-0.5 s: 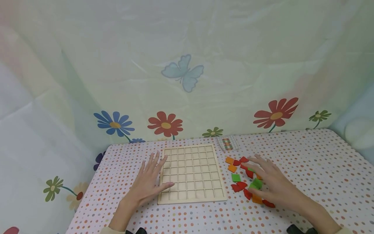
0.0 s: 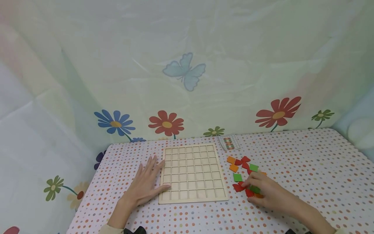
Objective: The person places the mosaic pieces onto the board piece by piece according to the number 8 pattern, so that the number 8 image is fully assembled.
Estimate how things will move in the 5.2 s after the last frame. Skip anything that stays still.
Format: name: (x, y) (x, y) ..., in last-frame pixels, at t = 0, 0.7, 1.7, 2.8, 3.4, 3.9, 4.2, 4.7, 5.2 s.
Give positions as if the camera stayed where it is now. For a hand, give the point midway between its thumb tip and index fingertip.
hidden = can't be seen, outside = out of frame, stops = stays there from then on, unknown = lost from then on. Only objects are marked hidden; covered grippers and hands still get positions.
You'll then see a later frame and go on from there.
red quarter-circle tile: (249, 193) (249, 194) (244, 182) (193, 157) (182, 155) stops
right hand: (252, 196) (252, 195) (249, 186) (201, 157) (190, 152) (189, 153) (189, 153) (190, 155) (201, 159)

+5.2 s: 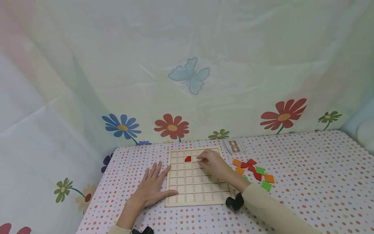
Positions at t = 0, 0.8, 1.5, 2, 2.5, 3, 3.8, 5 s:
orange square tile: (267, 201) (267, 201) (268, 201) (262, 197) (221, 173) (201, 159) (195, 158) (194, 158)
right hand: (206, 162) (267, 200) (271, 203) (267, 198) (226, 174) (208, 158) (202, 155) (202, 157)

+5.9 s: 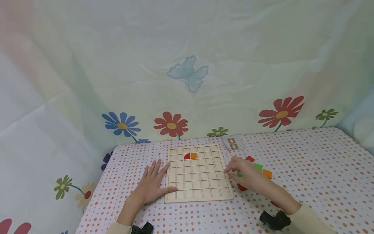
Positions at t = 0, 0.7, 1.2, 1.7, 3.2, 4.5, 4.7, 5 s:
red quarter-circle tile: hidden (247, 185) (249, 186) (251, 186) (203, 152) (201, 154) stops
right hand: (233, 175) (252, 185) (254, 187) (256, 186) (210, 151) (207, 153) stops

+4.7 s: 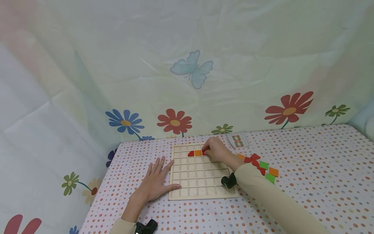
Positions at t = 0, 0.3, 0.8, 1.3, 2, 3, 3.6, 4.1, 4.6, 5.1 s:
green square tile: (247, 175) (247, 175) (247, 175) (247, 175) (248, 174) (248, 175) (204, 160) (191, 159) stops
right hand: (211, 151) (211, 152) (227, 161) (249, 178) (252, 178) (252, 177) (210, 159) (198, 158) stops

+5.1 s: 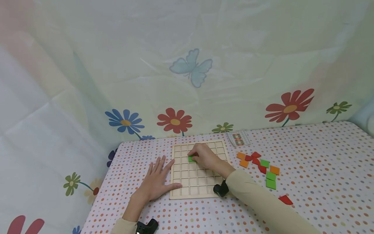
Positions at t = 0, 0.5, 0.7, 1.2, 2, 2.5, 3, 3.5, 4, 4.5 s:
green square tile: (271, 184) (271, 184) (271, 184) (271, 184) (271, 184) (275, 186) (275, 186) (264, 177) (220, 156) (206, 157)
right hand: (198, 158) (199, 158) (204, 158) (252, 177) (276, 186) (278, 186) (280, 187) (269, 176) (226, 155) (213, 155)

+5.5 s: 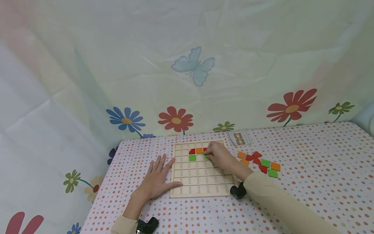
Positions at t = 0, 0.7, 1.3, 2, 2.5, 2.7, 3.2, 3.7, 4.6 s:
red quarter-circle tile: (247, 185) (247, 185) (248, 185) (248, 185) (249, 182) (238, 172) (209, 163) stops
right hand: (213, 156) (218, 156) (246, 184) (254, 188) (254, 186) (244, 176) (218, 160) (215, 162) (216, 163)

